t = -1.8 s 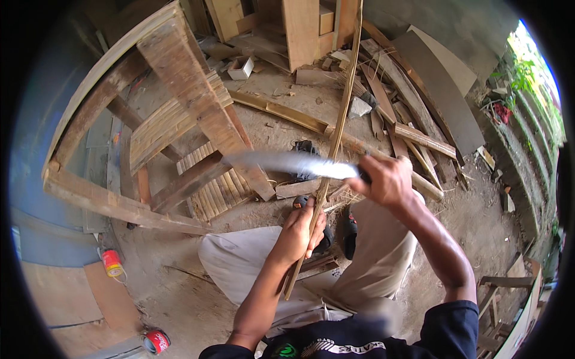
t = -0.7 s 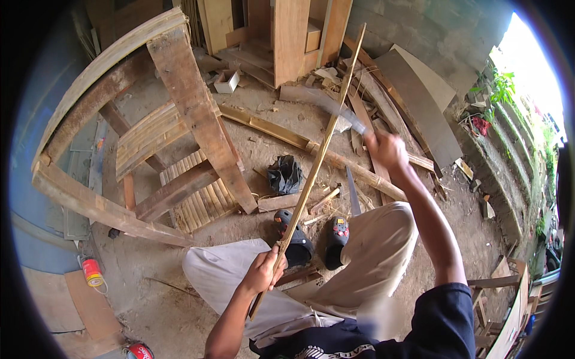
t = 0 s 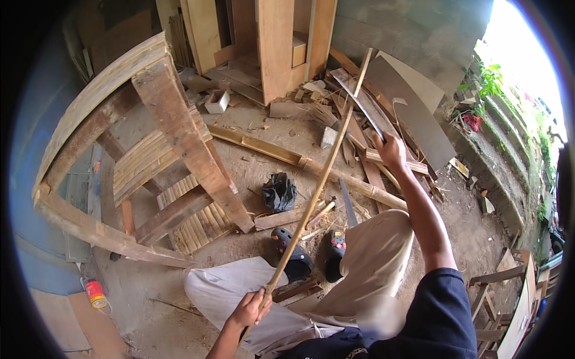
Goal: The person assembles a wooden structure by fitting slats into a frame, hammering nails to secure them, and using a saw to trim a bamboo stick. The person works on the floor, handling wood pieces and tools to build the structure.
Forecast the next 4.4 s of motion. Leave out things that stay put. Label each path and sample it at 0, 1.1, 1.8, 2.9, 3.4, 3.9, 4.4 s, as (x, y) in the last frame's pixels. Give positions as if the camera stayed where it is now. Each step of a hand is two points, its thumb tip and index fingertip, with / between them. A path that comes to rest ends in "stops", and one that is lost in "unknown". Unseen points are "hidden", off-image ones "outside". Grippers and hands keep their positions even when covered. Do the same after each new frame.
long thin bamboo slat: (327, 169) (315, 157) (299, 144) (307, 155) (314, 159) (322, 161) (329, 169)
machete: (362, 109) (324, 131) (269, 206) (284, 212) (298, 203) (339, 119) (367, 105)
left hand: (262, 285)/(268, 303) (305, 221)/(299, 223) (284, 205)/(292, 225) (288, 215)/(294, 242) (291, 221)/(297, 250) (284, 238)/(288, 262) (282, 248)/(282, 273)
right hand: (375, 132)/(382, 142) (308, 163)/(311, 172) (302, 213)/(317, 201) (314, 207)/(325, 197) (325, 191)/(339, 185) (356, 144)/(365, 147) (379, 127)/(388, 136)

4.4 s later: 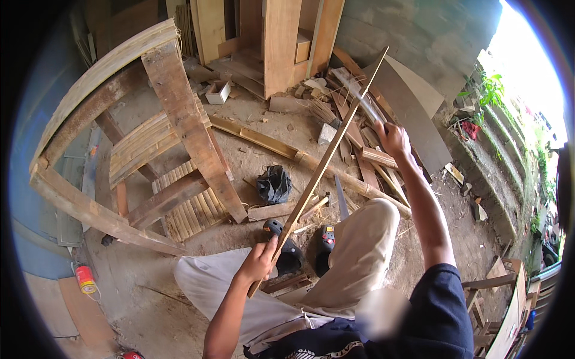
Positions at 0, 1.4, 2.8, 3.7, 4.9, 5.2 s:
long thin bamboo slat: (325, 162) (299, 131) (189, 163) (189, 176) (180, 179) (179, 177)
machete: (366, 103) (323, 115) (260, 198) (261, 208) (269, 219) (278, 225)
left hand: (274, 237)/(273, 262) (277, 154)/(283, 153) (228, 185)/(242, 188) (224, 186)/(237, 188) (218, 193)/(229, 193) (215, 191)/(229, 188)
right hand: (377, 125)/(385, 135) (296, 164)/(297, 163) (270, 221)/(267, 238) (274, 224)/(272, 240) (281, 236)/(282, 253) (288, 240)/(291, 258)

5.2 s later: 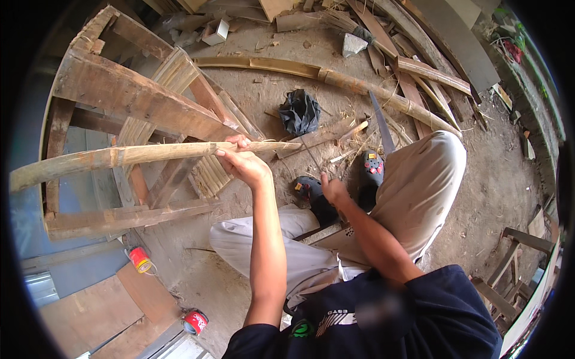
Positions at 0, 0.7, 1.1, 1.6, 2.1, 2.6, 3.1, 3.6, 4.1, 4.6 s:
long thin bamboo slat: (171, 152) (170, 194) (170, 186) (173, 175) (171, 168) (162, 151) (143, 136) (156, 112) (176, 94) (183, 76)
machete: (312, 156) (287, 155) (283, 159) (309, 153) (302, 152) (277, 151) (284, 150) (284, 150) (289, 149) (294, 153)
left hand: (213, 153)/(233, 140) (225, 168)/(231, 159) (214, 172)/(228, 159) (222, 163)/(236, 152) (221, 152)/(238, 140) (226, 138)/(235, 126) (158, 154)/(188, 122) (171, 136)/(206, 114) (180, 117)/(211, 98) (195, 99)/(222, 90)
right hand: (325, 173)/(331, 191) (297, 167)/(304, 185) (298, 170)/(304, 184) (315, 168)/(324, 181) (312, 167)/(317, 188) (291, 169)/(299, 185) (298, 169)/(302, 184) (297, 168)/(303, 185) (299, 165)/(303, 181) (300, 168)/(305, 185)

